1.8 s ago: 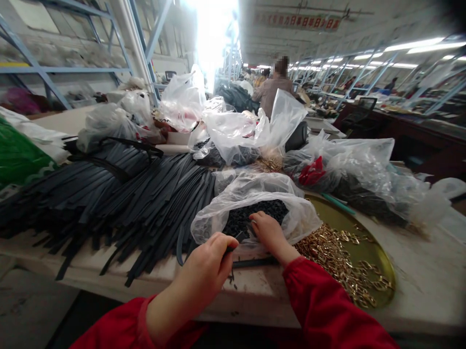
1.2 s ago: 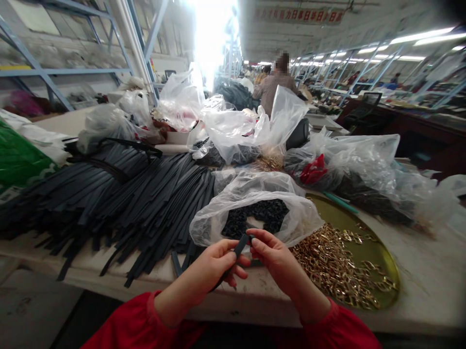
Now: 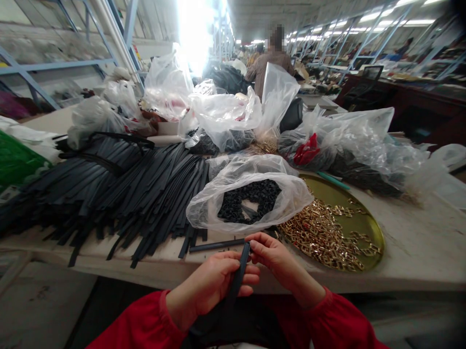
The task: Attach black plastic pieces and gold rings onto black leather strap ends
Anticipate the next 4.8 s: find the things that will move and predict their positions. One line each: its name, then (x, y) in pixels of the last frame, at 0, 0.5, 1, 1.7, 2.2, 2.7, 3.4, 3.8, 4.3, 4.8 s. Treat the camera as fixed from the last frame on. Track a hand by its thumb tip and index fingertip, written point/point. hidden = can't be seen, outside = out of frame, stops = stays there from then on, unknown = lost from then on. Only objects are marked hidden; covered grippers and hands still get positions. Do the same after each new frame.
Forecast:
black leather strap: (238, 276) (240, 262) (242, 267) (250, 250) (252, 245) (234, 239) (230, 240) (241, 256) stops
gold ring: hidden hidden hidden hidden (283, 225) (244, 243) (237, 252) (251, 246) stops
small black plastic piece: (249, 245) (242, 258) (248, 263) hidden hidden hidden hidden hidden hidden hidden
left hand: (246, 264)/(253, 259) (241, 264)/(246, 277) (244, 269)/(244, 285) (248, 256)/(246, 266) (255, 254)/(254, 258) (241, 246)/(241, 252) (238, 249)/(237, 258) (235, 261)/(234, 276) (239, 265)/(237, 280) (239, 264)/(244, 273)
right hand: (250, 242)/(248, 242) (244, 254)/(244, 252) (249, 258)/(248, 256) (291, 218)/(290, 220) (285, 223)/(286, 230) (242, 251)/(245, 257) (239, 255)/(242, 252) (257, 244)/(255, 238) (257, 246)/(255, 241) (255, 245)/(251, 236)

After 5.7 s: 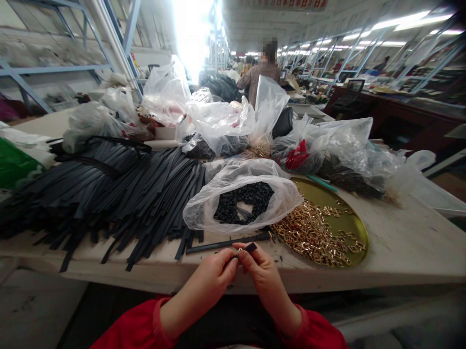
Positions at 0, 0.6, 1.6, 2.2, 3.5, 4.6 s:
black leather strap: (242, 253) (241, 253) (238, 255) (238, 256) (223, 237) (227, 242)
gold ring: (239, 252) (238, 257) (230, 260) (230, 259) (221, 240) hidden
small black plastic piece: hidden hidden hidden hidden (232, 240) (238, 250)
left hand: (238, 260)/(241, 269) (243, 259)/(237, 266) (238, 263)/(232, 271) (237, 260)/(228, 268) (233, 241)/(231, 243) (227, 246)/(226, 260)
right hand: (242, 250)/(236, 247) (243, 249)/(241, 260) (234, 258)/(235, 262) (234, 256)/(238, 261) (233, 239)/(236, 243) (238, 248)/(237, 242)

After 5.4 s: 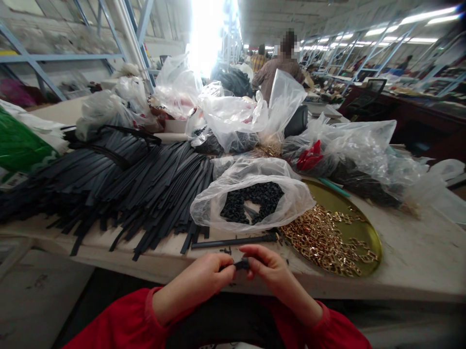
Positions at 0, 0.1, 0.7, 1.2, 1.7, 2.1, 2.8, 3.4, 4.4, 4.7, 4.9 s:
black leather strap: (237, 265) (239, 264) (235, 261) (229, 265) (233, 266) (242, 275) (240, 279) (241, 289) (243, 286) stops
gold ring: hidden hidden (235, 257) (244, 265) (256, 268) (266, 271) (266, 275) hidden (264, 286) (266, 285) hidden
small black plastic piece: (245, 264) (246, 261) (242, 261) (235, 262) (249, 263) (248, 275) (246, 279) (244, 287) (248, 284) stops
left hand: (233, 271)/(233, 285) (235, 267)/(234, 281) (237, 265)/(245, 254) (241, 267)/(237, 261) (248, 271)/(248, 268) (251, 282)/(252, 273) (245, 286)/(245, 300) (246, 284)/(244, 305) (248, 290)/(244, 308) (245, 288)/(238, 305) (245, 288)/(239, 300)
right hand: (246, 259)/(239, 254) (250, 253)/(243, 252) (246, 260)/(246, 257) (249, 270)/(241, 264) (253, 256)/(263, 261) (251, 271)/(251, 274) (251, 272)/(250, 277) (248, 284)/(247, 288) (253, 287)/(244, 279) (255, 284)/(250, 276) (257, 285)/(256, 285)

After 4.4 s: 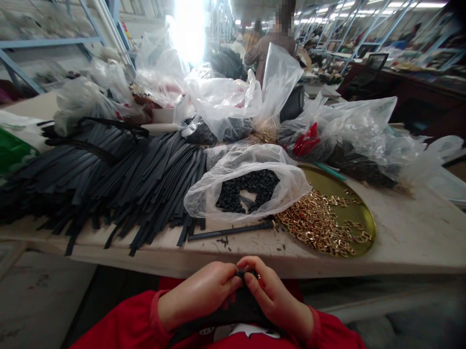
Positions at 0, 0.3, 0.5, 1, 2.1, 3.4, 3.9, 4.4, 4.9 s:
black leather strap: (239, 274) (238, 272) (238, 273) (239, 273) (243, 266) (225, 231) stops
black leather strap: hidden hidden hidden hidden hidden hidden (224, 232) (211, 215) (219, 220)
small black plastic piece: (241, 274) (241, 273) (242, 275) (242, 274) (245, 265) hidden hidden hidden hidden
left hand: (241, 281)/(238, 297) (238, 278)/(232, 295) (239, 278)/(233, 290) (236, 278)/(237, 291) (243, 270)/(242, 283) (180, 200)/(179, 201) (226, 229)/(231, 225) (211, 212)/(216, 211) (215, 228)/(221, 221)
right hand: (246, 277)/(238, 270) (249, 274)/(244, 266) (251, 275)/(250, 274) (248, 274)/(249, 275) (248, 271)/(240, 262) (265, 224)/(265, 218) (236, 196)/(237, 207) (227, 194)/(225, 188) (251, 186)/(247, 179)

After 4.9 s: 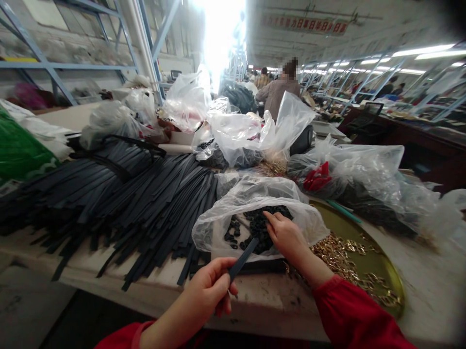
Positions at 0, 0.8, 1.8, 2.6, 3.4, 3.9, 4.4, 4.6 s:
black leather strap: (237, 266) (253, 300) (245, 292) (250, 298) (261, 293) (258, 292) (257, 289) (258, 296)
gold ring: hidden hidden hidden hidden hidden (300, 261) (268, 298) (268, 305)
small black plastic piece: hidden (266, 282) (262, 280) (258, 288) hidden hidden hidden hidden
left hand: (234, 276)/(238, 265) (256, 310)/(250, 313) (245, 301)/(249, 300) (248, 301)/(248, 319) (265, 301)/(260, 293) (266, 301)/(261, 313) (272, 298)/(263, 303) (267, 304)/(260, 311)
right hand: (270, 224)/(264, 215) (271, 274)/(260, 274) (265, 281)/(259, 268) (261, 289)/(258, 277) (271, 302)/(264, 305) (304, 261)/(303, 268) (272, 297)/(268, 301) (269, 311)/(266, 297)

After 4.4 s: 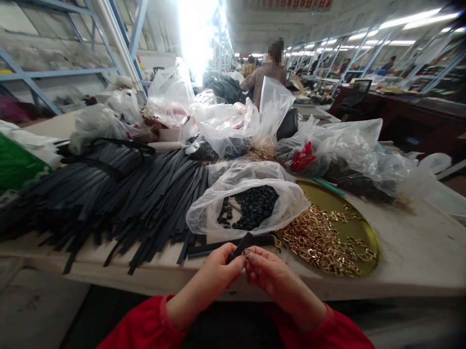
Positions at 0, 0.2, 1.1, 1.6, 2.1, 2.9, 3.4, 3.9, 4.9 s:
black leather strap: (237, 251) (238, 256) (237, 260) (239, 262) (241, 262) (239, 267) (239, 261) (229, 257) (208, 270)
gold ring: (245, 256) (245, 261) (243, 252) (235, 262) (236, 263) (234, 267) (235, 262) (231, 256) hidden
left hand: (248, 255)/(243, 262) (246, 261)/(241, 268) (235, 264)/(237, 278) (241, 266)/(236, 273) (241, 265)/(237, 277) (240, 271)/(233, 277) (240, 266)/(234, 273) (236, 260)/(227, 264) (237, 224)/(237, 226)
right hand: (247, 254)/(246, 259) (244, 263)/(245, 256) (245, 249)/(247, 249) (239, 259)/(240, 267) (241, 258)/(242, 263) (242, 264)/(243, 267) (239, 259)/(242, 261) (236, 250)/(236, 260) (239, 224)/(238, 222)

